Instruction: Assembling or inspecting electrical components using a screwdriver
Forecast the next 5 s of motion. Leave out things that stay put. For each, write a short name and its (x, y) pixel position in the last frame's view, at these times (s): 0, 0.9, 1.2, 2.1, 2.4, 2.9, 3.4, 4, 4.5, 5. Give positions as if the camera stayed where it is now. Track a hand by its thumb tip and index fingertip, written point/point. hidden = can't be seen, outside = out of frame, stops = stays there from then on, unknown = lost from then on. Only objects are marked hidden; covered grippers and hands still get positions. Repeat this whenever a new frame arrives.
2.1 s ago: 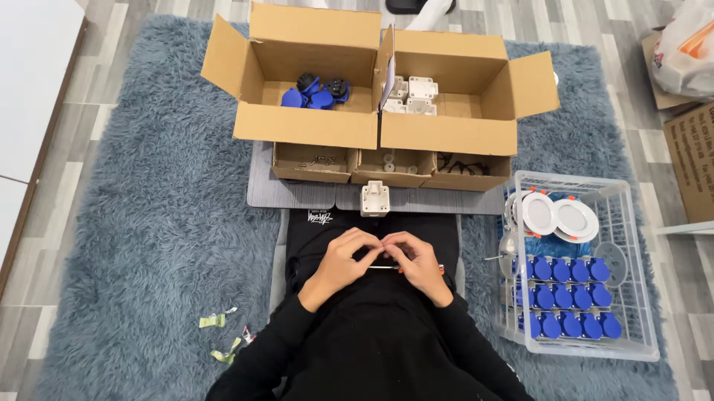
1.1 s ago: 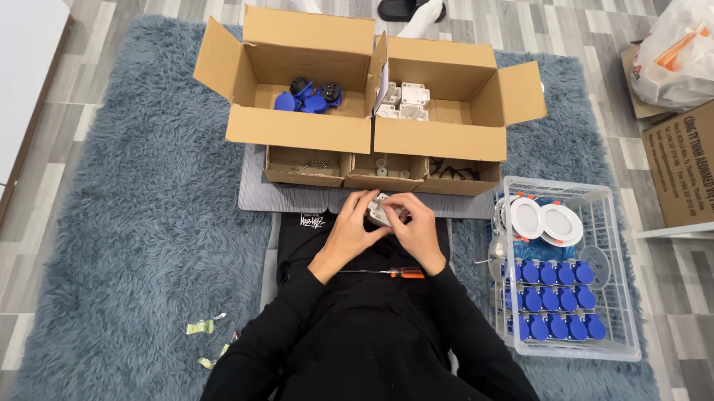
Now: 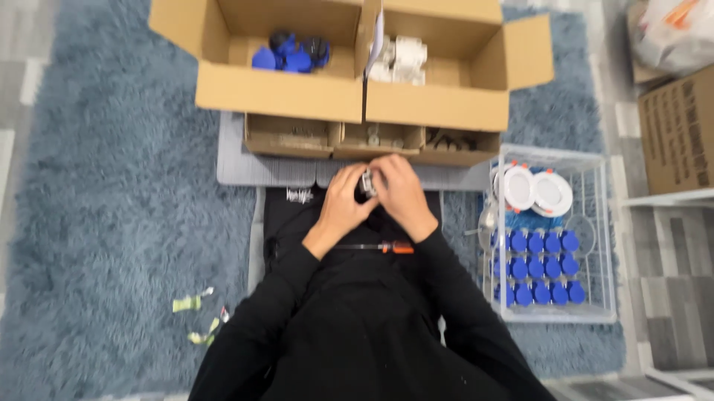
right hand: (376, 171)/(370, 168) (372, 171)/(367, 170) (374, 170)/(367, 168) (374, 171)/(368, 169) (375, 171)/(368, 168) (375, 172)/(368, 169) (374, 171)/(366, 167) (375, 171)/(367, 169) (399, 179)/(394, 174) (395, 181)/(393, 174)

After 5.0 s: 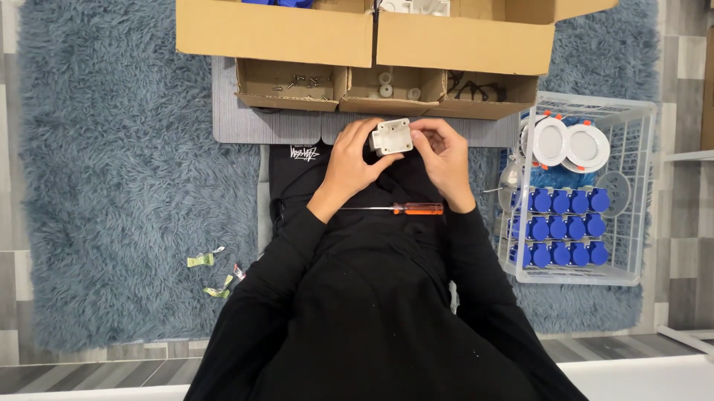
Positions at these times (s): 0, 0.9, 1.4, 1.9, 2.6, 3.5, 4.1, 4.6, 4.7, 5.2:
white plastic socket housing: (393, 137) (399, 140) (394, 135) (357, 139) (372, 145) (371, 168) (367, 169) (389, 145) (386, 141) (385, 138)
left hand: (401, 155)/(383, 120) (403, 154)/(412, 115) (385, 144)/(408, 132) (368, 158)/(357, 117) (377, 163)/(369, 125) (358, 195)/(369, 143) (358, 199)/(366, 142) (391, 169)/(386, 127) (390, 162)/(380, 123) (390, 158)/(379, 119)
right hand: (410, 132)/(409, 124) (450, 131)/(450, 126) (464, 141)/(466, 133) (407, 145)/(406, 137) (437, 146)/(445, 135) (449, 142)/(446, 140) (452, 141)/(449, 140) (414, 139)/(411, 139) (408, 142)/(402, 142) (408, 145)/(400, 145)

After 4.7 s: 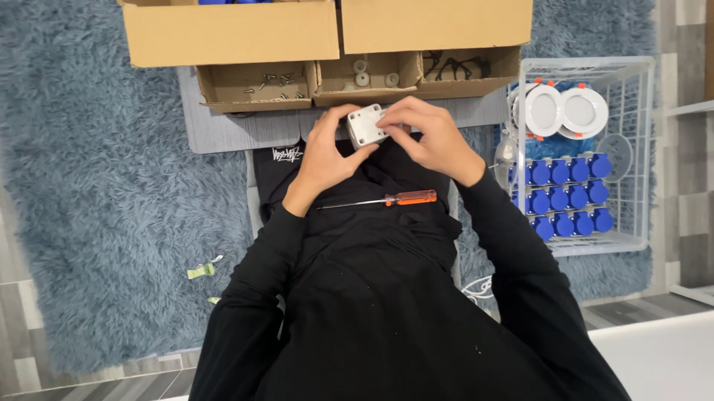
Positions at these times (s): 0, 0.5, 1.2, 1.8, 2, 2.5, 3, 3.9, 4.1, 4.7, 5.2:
white plastic socket housing: (367, 126) (368, 122) (384, 113) (378, 118) (369, 121) (365, 123) (366, 121) (362, 123) (349, 124) (345, 101) (345, 101)
orange-handled screwdriver: (390, 199) (390, 199) (390, 199) (390, 199) (390, 199) (390, 199) (390, 199) (390, 199) (390, 199) (390, 199) (409, 195)
left hand: (374, 148)/(358, 108) (374, 143)/(357, 104) (372, 145)/(353, 109) (373, 149)/(357, 106) (369, 149)/(354, 108) (365, 148)/(351, 109) (365, 146)/(352, 107) (356, 150)/(347, 106) (352, 146)/(333, 107) (356, 153)/(347, 140) (343, 180)/(345, 171)
right hand: (388, 126)/(381, 127) (389, 128)/(381, 130) (386, 136)/(379, 131) (380, 135)/(373, 136) (376, 134)/(370, 131) (378, 132)/(371, 131) (380, 131)/(373, 131) (429, 160)/(428, 152) (430, 143)/(433, 136) (425, 153)/(427, 147) (419, 196)/(423, 187)

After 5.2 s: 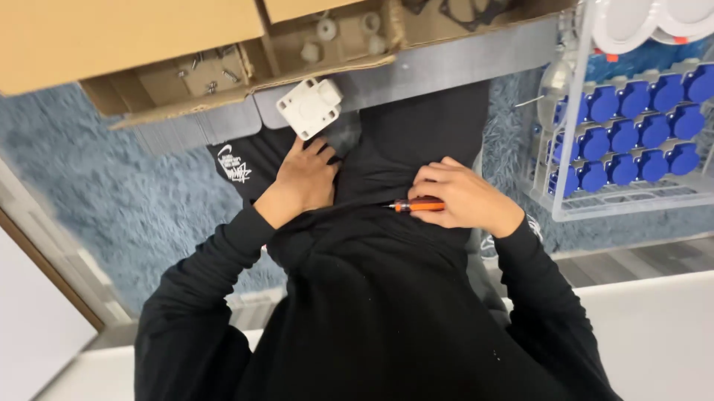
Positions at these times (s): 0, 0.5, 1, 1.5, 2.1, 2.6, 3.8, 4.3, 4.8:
orange-handled screwdriver: (404, 206) (395, 192) (383, 200) (369, 198) stops
tiny metal screw: hidden hidden hidden (396, 145) (372, 166) hidden hidden hidden hidden
left hand: (331, 181)/(335, 166) (339, 143)/(340, 131) (348, 122)/(350, 120) (373, 152)/(374, 142) (362, 171)/(360, 165) (329, 134)/(267, 98) (319, 123)/(270, 86) (321, 121)/(267, 83) (331, 126)/(283, 81)
right hand: (412, 215)/(418, 202) (408, 203)/(407, 187) (397, 207)/(399, 193) (423, 148)/(419, 142) (388, 172)/(381, 169) (358, 118)/(353, 116) (300, 118)/(298, 115) (304, 118)/(306, 119) (280, 96)/(280, 94)

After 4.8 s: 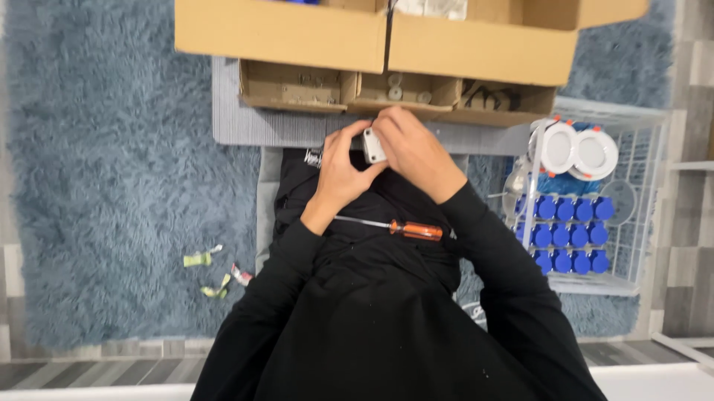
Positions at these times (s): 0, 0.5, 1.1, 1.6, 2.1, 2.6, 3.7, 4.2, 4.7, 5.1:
right hand: (378, 130)/(378, 128) (375, 131)/(375, 131) (376, 134)/(376, 134) (377, 134)/(377, 136) (377, 133)/(377, 135) (380, 131)/(377, 131) (399, 136)/(396, 134) (394, 135)/(389, 129) (396, 138)/(392, 136) (398, 138)/(394, 136)

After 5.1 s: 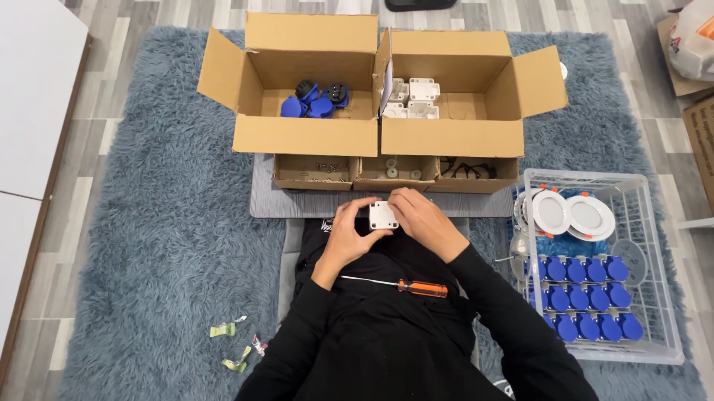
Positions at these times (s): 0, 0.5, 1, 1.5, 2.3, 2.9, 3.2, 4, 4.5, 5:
white plastic socket housing: (383, 215) (379, 225) (378, 232) (394, 238) (398, 236) (393, 239) stops
left hand: (388, 235)/(375, 200) (376, 218)/(381, 197) (366, 220)/(373, 213) (398, 266)/(389, 237) (394, 258)/(395, 227) (398, 259)/(397, 223) (391, 256)/(388, 216) (390, 255)/(388, 218) (383, 252)/(386, 224) (392, 256)/(388, 212)
right hand: (395, 205)/(392, 203) (424, 207)/(425, 207) (427, 210)/(428, 209) (413, 235)/(403, 218) (413, 246)/(402, 217) (400, 257)/(400, 217) (400, 258)/(397, 226) (398, 260)/(399, 219) (402, 262)/(399, 229) (401, 261)/(405, 221)

